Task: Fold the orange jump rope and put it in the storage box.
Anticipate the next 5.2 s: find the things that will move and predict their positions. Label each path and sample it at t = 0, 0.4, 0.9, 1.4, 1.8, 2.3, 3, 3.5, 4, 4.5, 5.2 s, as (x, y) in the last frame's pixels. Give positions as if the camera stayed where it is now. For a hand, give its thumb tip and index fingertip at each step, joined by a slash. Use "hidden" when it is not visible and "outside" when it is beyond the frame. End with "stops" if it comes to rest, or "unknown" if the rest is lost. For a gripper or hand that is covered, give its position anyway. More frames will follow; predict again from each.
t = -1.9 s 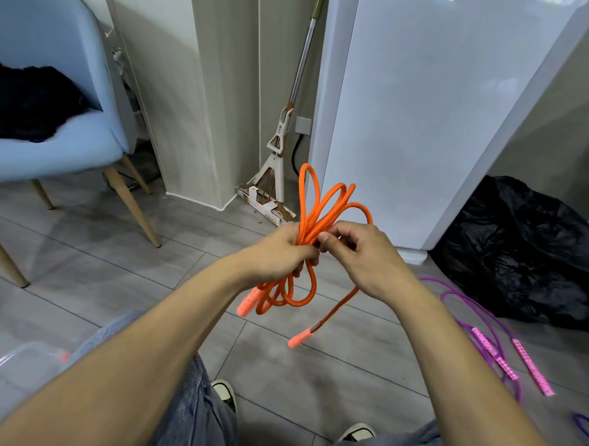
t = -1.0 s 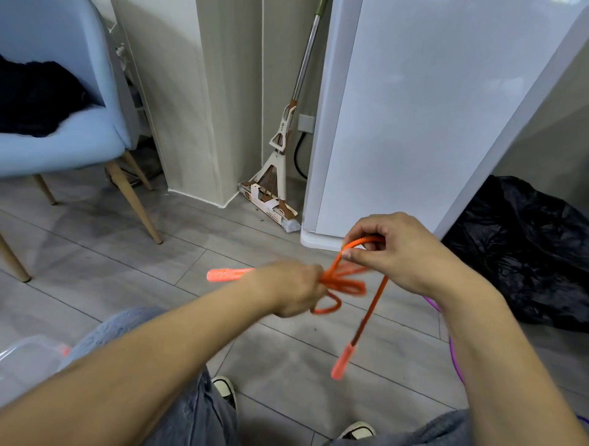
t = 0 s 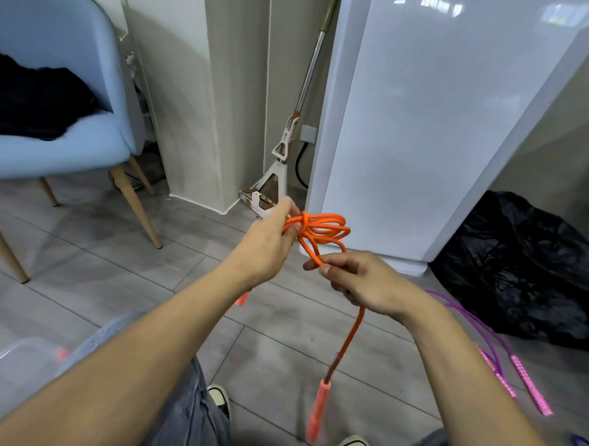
orange jump rope: (306, 226) (332, 287) (352, 273) (308, 233) (346, 282) (306, 223) (323, 247) (295, 223) (313, 219) (312, 218) (301, 213)
left hand: (299, 222)/(298, 221) (327, 278)/(328, 276) (343, 265)/(341, 264) (300, 231)/(293, 223) (338, 271)/(333, 269) (298, 217)/(292, 217) (315, 236)/(313, 241) (298, 233)/(303, 234) (309, 227)/(318, 227) (309, 223)/(317, 221) (302, 219)/(315, 219)
right hand: (323, 264)/(307, 269) (357, 245)/(359, 248) (358, 237)/(353, 239) (318, 260)/(304, 271) (360, 238)/(358, 238) (312, 258)/(300, 273) (375, 243)/(379, 241) (371, 240)/(355, 241) (374, 195)/(373, 200) (361, 201)/(371, 204) (385, 203)/(378, 220)

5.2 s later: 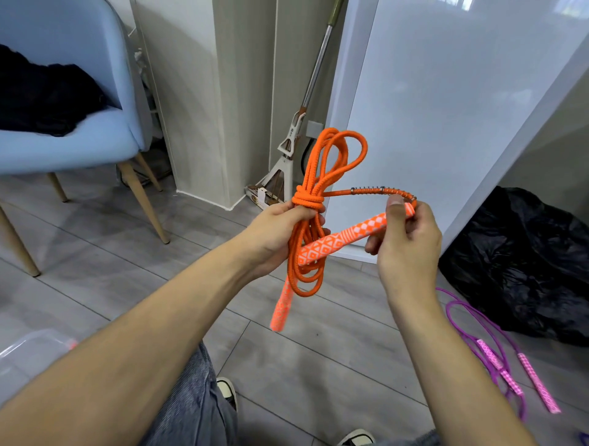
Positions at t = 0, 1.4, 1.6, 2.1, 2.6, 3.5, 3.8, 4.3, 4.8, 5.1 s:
orange jump rope: (310, 207) (309, 218) (305, 212) (296, 205) (287, 202) (331, 245) (332, 236) (303, 207) (309, 219) (344, 247)
left hand: (311, 214)/(324, 213) (313, 224)/(322, 223) (317, 216)/(325, 215) (308, 208)/(313, 206) (302, 203)/(303, 200) (342, 254)/(346, 215) (355, 263)/(353, 253) (300, 225)/(302, 224) (318, 223)/(313, 230) (359, 279)/(348, 250)
right hand: (396, 197)/(388, 215) (359, 214)/(368, 232) (362, 215)/(370, 235) (325, 233)/(337, 235) (295, 245)/(293, 246) (356, 227)/(356, 238) (362, 229)/(365, 243) (405, 224)/(420, 238) (378, 234)/(376, 235) (370, 212)/(361, 220)

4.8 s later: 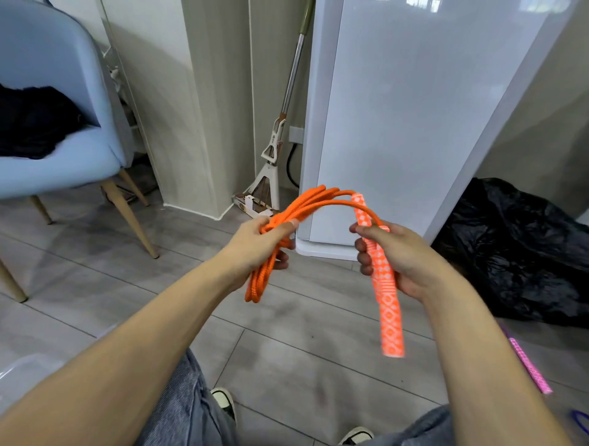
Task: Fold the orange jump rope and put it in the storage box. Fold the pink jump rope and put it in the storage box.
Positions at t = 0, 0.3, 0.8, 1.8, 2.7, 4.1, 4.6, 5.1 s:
orange jump rope: (287, 223) (322, 248) (316, 223) outside outside outside outside outside
left hand: (295, 226)/(292, 233) (338, 277)/(327, 249) (304, 267)/(300, 233) outside outside outside outside (37, 297)/(35, 273)
right hand: (354, 232)/(352, 233) (344, 212)/(336, 220) (335, 214)/(348, 212) outside outside (36, 400)/(19, 365) (7, 361)/outside (83, 274)/(74, 236)

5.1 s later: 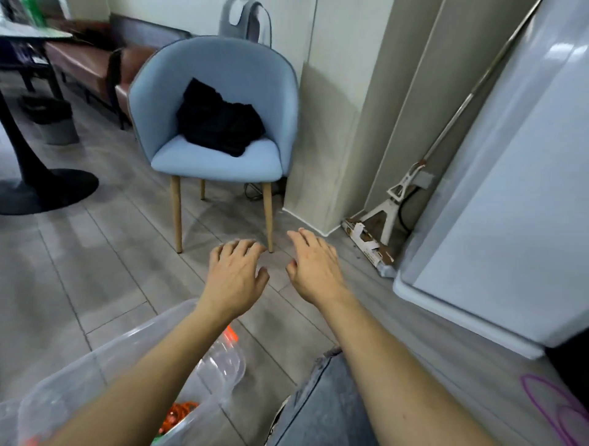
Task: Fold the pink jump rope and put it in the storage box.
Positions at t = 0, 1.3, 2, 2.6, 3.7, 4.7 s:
pink jump rope: (557, 409) (557, 409) (557, 409) outside outside (542, 412)
left hand: (270, 266)/(268, 247) outside outside outside (477, 434)/(479, 417) (461, 294)/(469, 281)
right hand: (296, 259)/(295, 230) outside outside outside outside outside

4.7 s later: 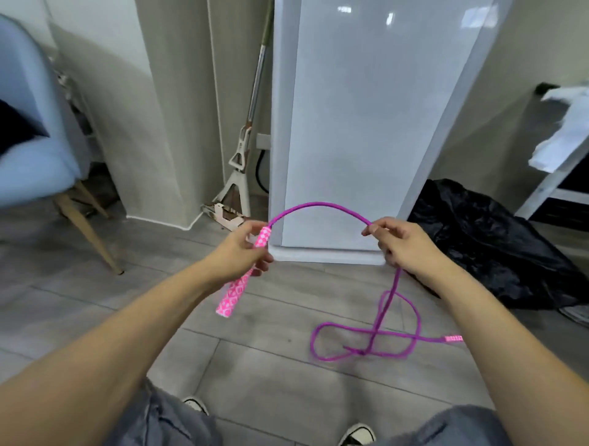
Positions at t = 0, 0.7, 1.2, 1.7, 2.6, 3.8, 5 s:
pink jump rope: (377, 308) (331, 285) (342, 285) (313, 289) (326, 247) (279, 230) (270, 244)
left hand: (264, 250)/(269, 234) (220, 192)/(234, 200) (251, 215)/(265, 222) (286, 224)/(298, 230) (210, 199)/(217, 194) (236, 198)/(248, 209) (260, 211)/(270, 213)
right hand: (372, 227)/(365, 237) (331, 231)/(331, 244) (349, 201)/(335, 205) (299, 227)/(297, 227) (361, 241)/(357, 254) (337, 223)/(333, 238) (286, 241)/(288, 257)

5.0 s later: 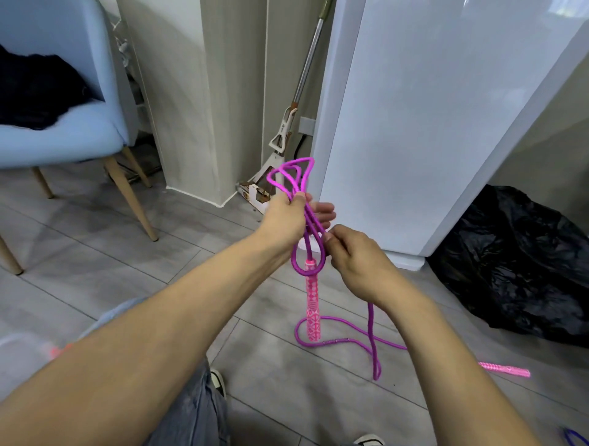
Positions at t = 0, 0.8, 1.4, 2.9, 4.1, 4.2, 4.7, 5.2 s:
pink jump rope: (308, 235) (321, 231) (328, 218) (306, 208) (322, 227) (321, 227) (254, 180) (318, 219)
left hand: (300, 196)/(310, 200) (323, 205)/(326, 219) (329, 204)/(326, 221) (305, 191)/(312, 198) (333, 219)/(338, 231) (335, 224)/(335, 237) (253, 177)/(262, 183) (327, 210)/(334, 217)
right hand: (325, 233)/(324, 251) (345, 234)/(347, 260) (361, 223)/(370, 247) (323, 224)/(323, 240) (349, 220)/(347, 235) (347, 222)/(347, 236) (378, 240)/(374, 261) (347, 219)/(344, 242)

